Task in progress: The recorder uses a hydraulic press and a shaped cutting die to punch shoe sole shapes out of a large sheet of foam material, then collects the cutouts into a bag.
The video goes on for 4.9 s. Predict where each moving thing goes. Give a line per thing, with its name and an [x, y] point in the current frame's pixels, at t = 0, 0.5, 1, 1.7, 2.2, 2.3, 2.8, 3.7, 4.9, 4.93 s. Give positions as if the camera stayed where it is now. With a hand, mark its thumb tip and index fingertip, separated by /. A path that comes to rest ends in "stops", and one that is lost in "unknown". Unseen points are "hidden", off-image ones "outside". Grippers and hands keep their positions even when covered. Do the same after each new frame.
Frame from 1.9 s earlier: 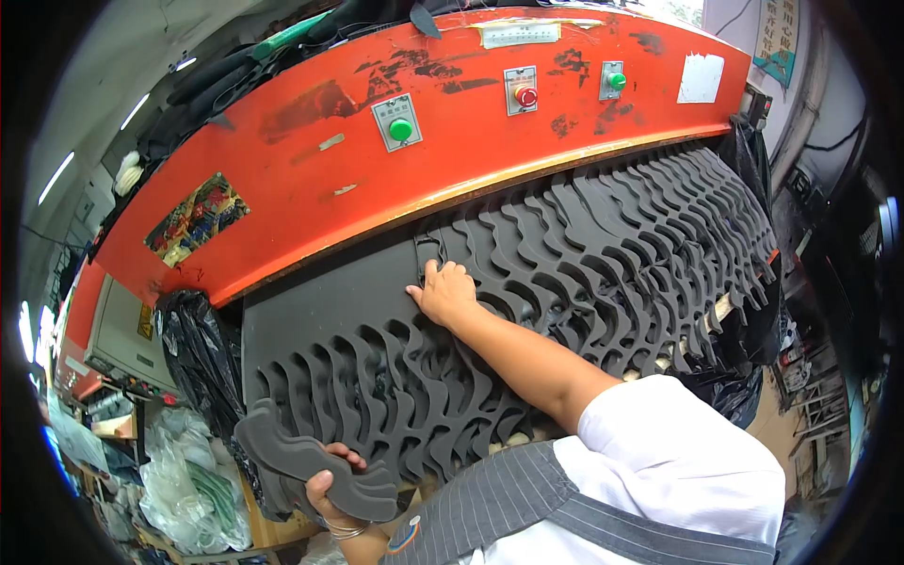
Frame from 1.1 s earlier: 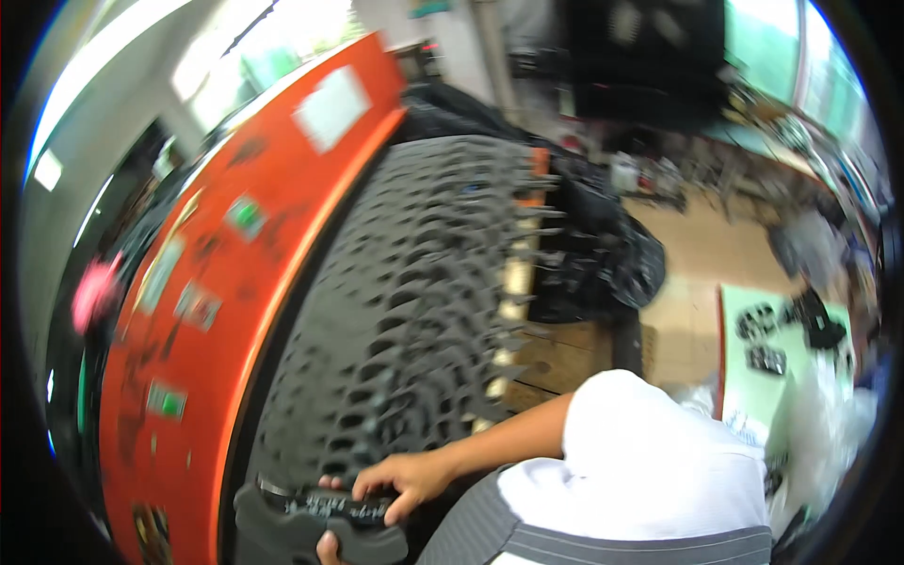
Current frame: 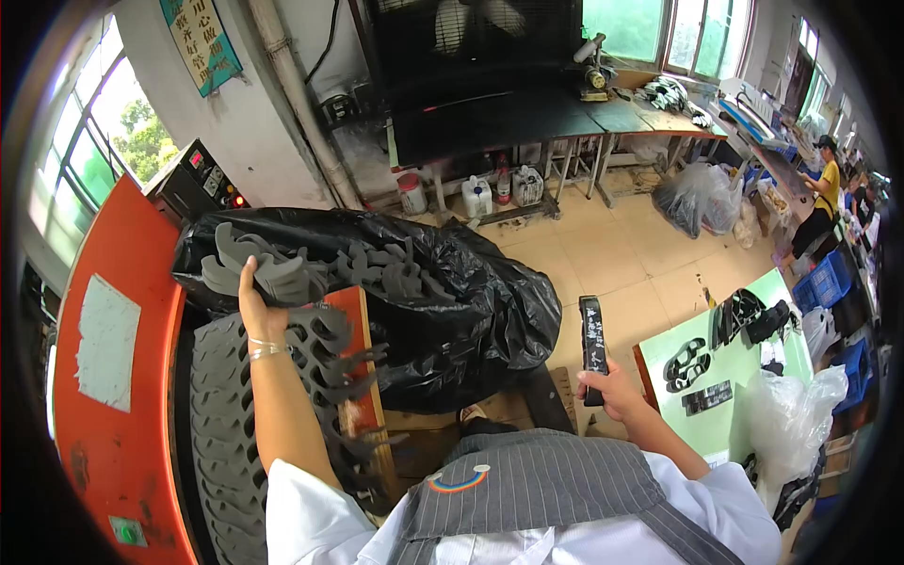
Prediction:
sole-shaped metal cutting die: [593, 347] [510, 235] [479, 229] [536, 118] [643, 7] [620, 19] [591, 85] [278, 555] outside outside
stack of grey foam sole cutouts: [263, 274] [263, 283] [278, 293] [278, 293] hidden hidden hidden hidden hidden hidden
large black plastic bag of cutouts: [395, 304] [395, 304] [343, 305] [383, 259] [462, 182] [446, 199] [414, 261] hidden [340, 343] [340, 343]
left hand: [251, 259]/[264, 253] [255, 268]/[264, 276] [326, 302]/[320, 293] [410, 310]/[397, 305] [425, 350]/[429, 319] [446, 360]/[451, 340] [474, 397]/[471, 373] [564, 562]/[547, 546] outside unknown
right hand: [576, 378]/[581, 372] [482, 256]/[502, 254] [451, 248]/[486, 246] [535, 143]/[540, 138] [634, 39]/[629, 28] [626, 67]/[623, 54] [582, 117]/[583, 106] [283, 563]/[268, 551] outside outside

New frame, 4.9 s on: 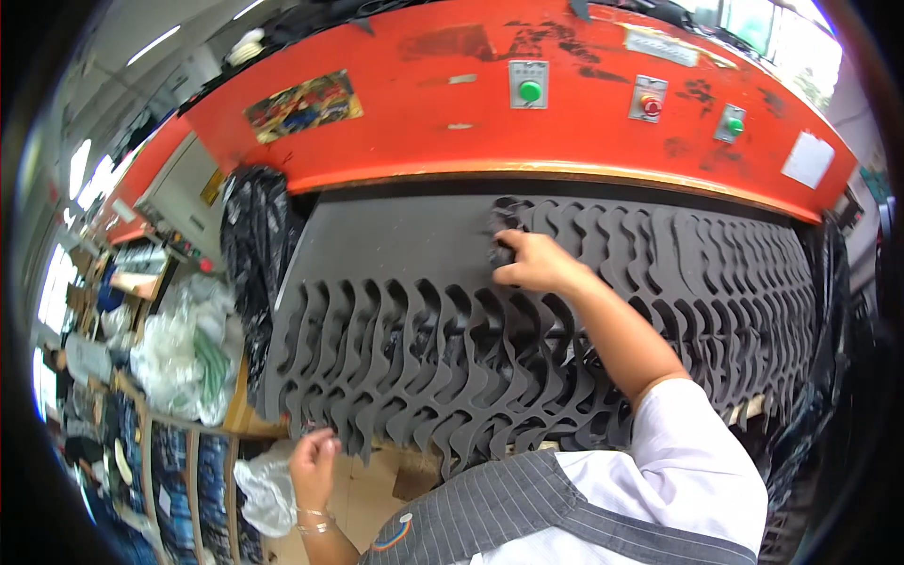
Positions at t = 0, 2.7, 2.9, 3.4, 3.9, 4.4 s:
sole-shaped metal cutting die: [504, 234] hidden hidden hidden [483, 198] [497, 194]
large grey perforated foam sheet: [530, 328] [530, 328] [530, 328] [513, 262] [522, 278] [500, 269]
orange-edged sliding press table: [530, 356] [530, 356] [530, 356] [483, 310] [510, 307] [496, 302]
left hand: [329, 442]/[331, 435] [505, 350]/[489, 323] [502, 345]/[487, 316] [467, 338]/[454, 321] [428, 350]/[420, 346] [501, 240]/[497, 233]

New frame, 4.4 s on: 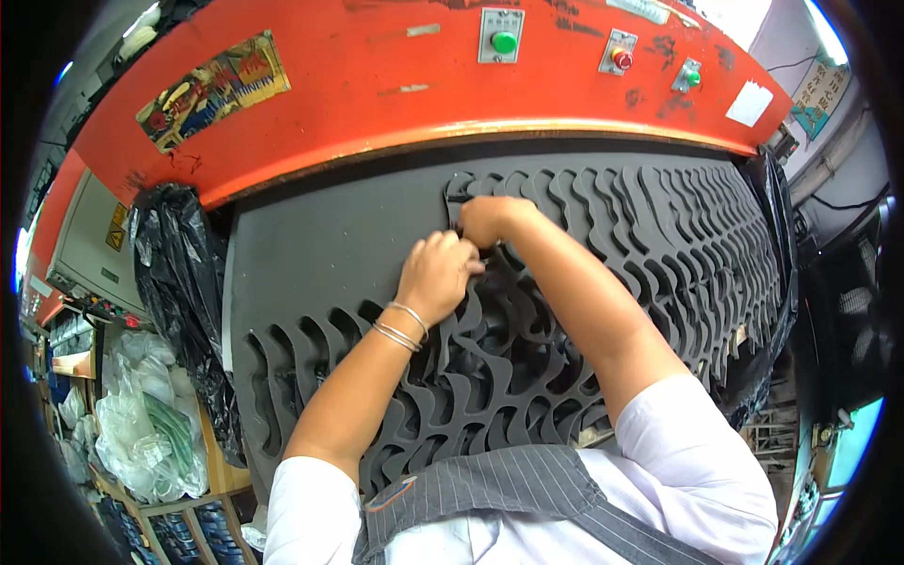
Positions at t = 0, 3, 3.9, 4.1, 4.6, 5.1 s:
sole-shaped metal cutting die: [463, 215] hidden hidden hidden [535, 243] [572, 226]
large grey perforated foam sheet: [508, 311] [508, 311] [519, 292] [511, 309] [485, 318] [485, 318]
orange-edged sliding press table: [511, 346] [511, 346] [513, 324] [508, 338] [488, 347] [488, 347]
left hand: [481, 275]/[473, 267] [509, 409]/[484, 387] [487, 386]/[474, 356] [503, 418]/[488, 388] [560, 318]/[549, 308] [589, 315]/[582, 297]
right hand: [475, 253]/[475, 239] [668, 198]/[668, 178] [527, 368]/[538, 338] [549, 391]/[555, 363] [549, 250]/[538, 230] [590, 253]/[593, 254]

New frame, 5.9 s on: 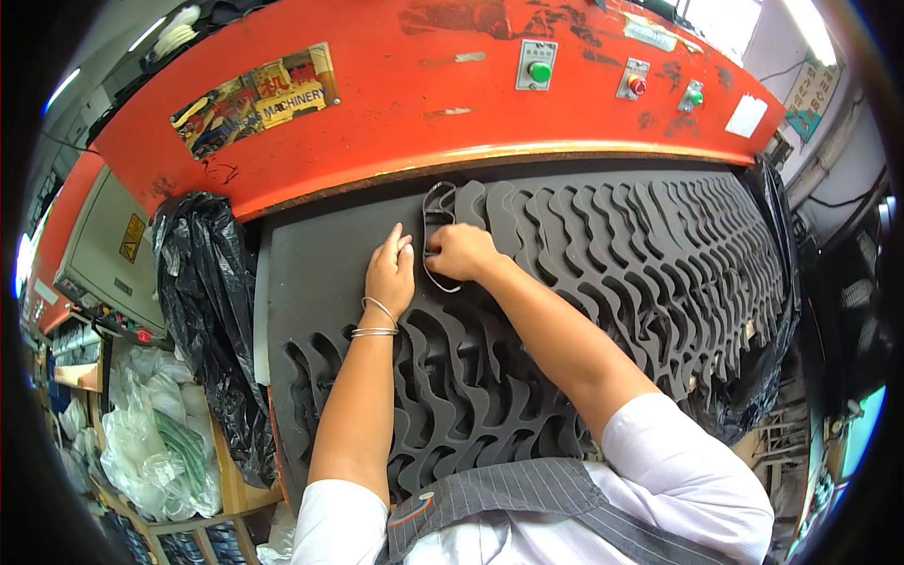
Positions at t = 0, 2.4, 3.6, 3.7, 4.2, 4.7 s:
sole-shaped metal cutting die: [441, 236] hidden [436, 281] [436, 281] [438, 246] [444, 195]
left hand: [408, 247]/[405, 229] [544, 429]/[520, 401] [503, 482]/[488, 469] [479, 434]/[469, 423] [449, 294]/[443, 291] [397, 279]/[394, 271]
right hand: [434, 262]/[438, 253] [603, 298]/[592, 272] [520, 445]/[516, 429] [488, 368]/[482, 353] [446, 283]/[454, 276] [434, 215]/[425, 213]

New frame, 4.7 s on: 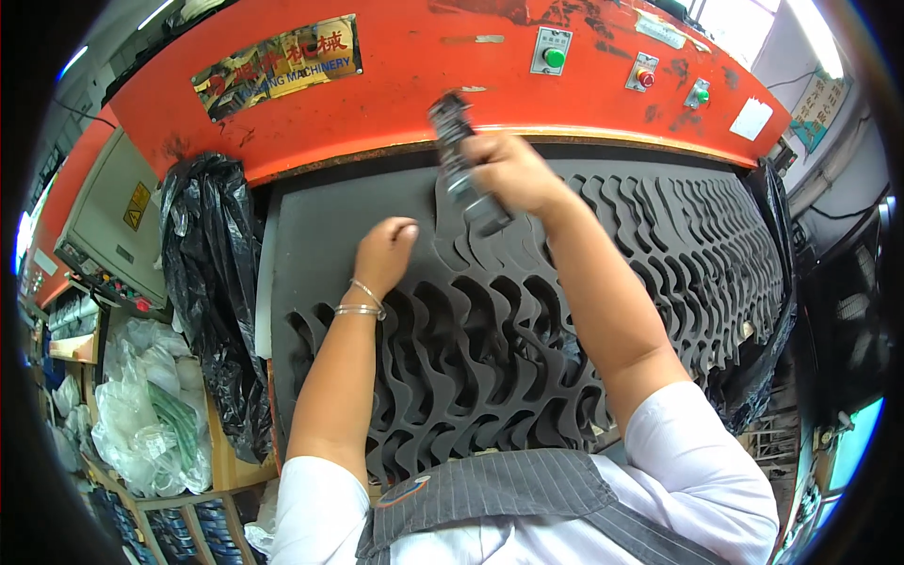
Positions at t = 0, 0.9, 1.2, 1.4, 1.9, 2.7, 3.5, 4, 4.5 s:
sole-shaped metal cutting die: [469, 165] [408, 220] [405, 233] hidden hidden hidden hidden [434, 231] [436, 228]
large grey perforated foam sheet: [516, 318] [505, 300] [517, 304] [537, 315] [537, 315] [537, 315] [525, 297] [530, 305] [530, 305]
orange-edged sliding press table: [518, 349] [508, 331] [525, 337] [543, 345] [543, 345] [543, 345] [526, 340] stops
left hand: [417, 240]/[413, 233] [395, 251]/[383, 222] [381, 234]/[369, 212] [431, 194]/[422, 187] [633, 161]/[615, 170] [546, 397]/[527, 374] [488, 413]/[472, 400] [451, 299]/[442, 288] [441, 261]/[416, 249]
right hand: [460, 183]/[451, 181] [419, 291]/[419, 253] [424, 280]/[432, 228] [604, 166]/[621, 137] [760, 131]/[763, 135] [586, 323]/[576, 292] [498, 417]/[511, 389] [448, 263]/[446, 252] [439, 244]/[445, 243]

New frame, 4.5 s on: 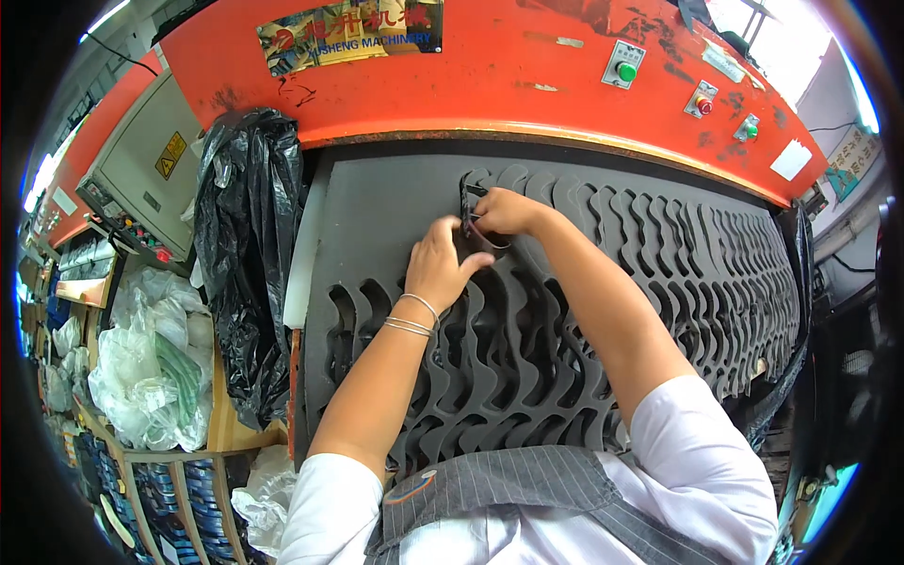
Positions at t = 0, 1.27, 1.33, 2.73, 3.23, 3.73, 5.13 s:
sole-shaped metal cutting die: [480, 216] [423, 216] [421, 217] hidden hidden hidden [542, 245]
large grey perforated foam sheet: [551, 304] [540, 303] [550, 310] [560, 344] [567, 311] [577, 293] [529, 309]
orange-edged sliding press table: [551, 339] [540, 336] [549, 343] [556, 378] [555, 346] [562, 327] [530, 341]
left hand: [483, 249]/[459, 233] [406, 233]/[402, 209] [402, 230]/[399, 205] [523, 414]/[502, 406] [535, 398]/[524, 371] [529, 391]/[520, 364] [542, 324]/[523, 302]
right hand: [480, 232]/[485, 232] [428, 281]/[432, 241] [425, 280]/[430, 237] unknown

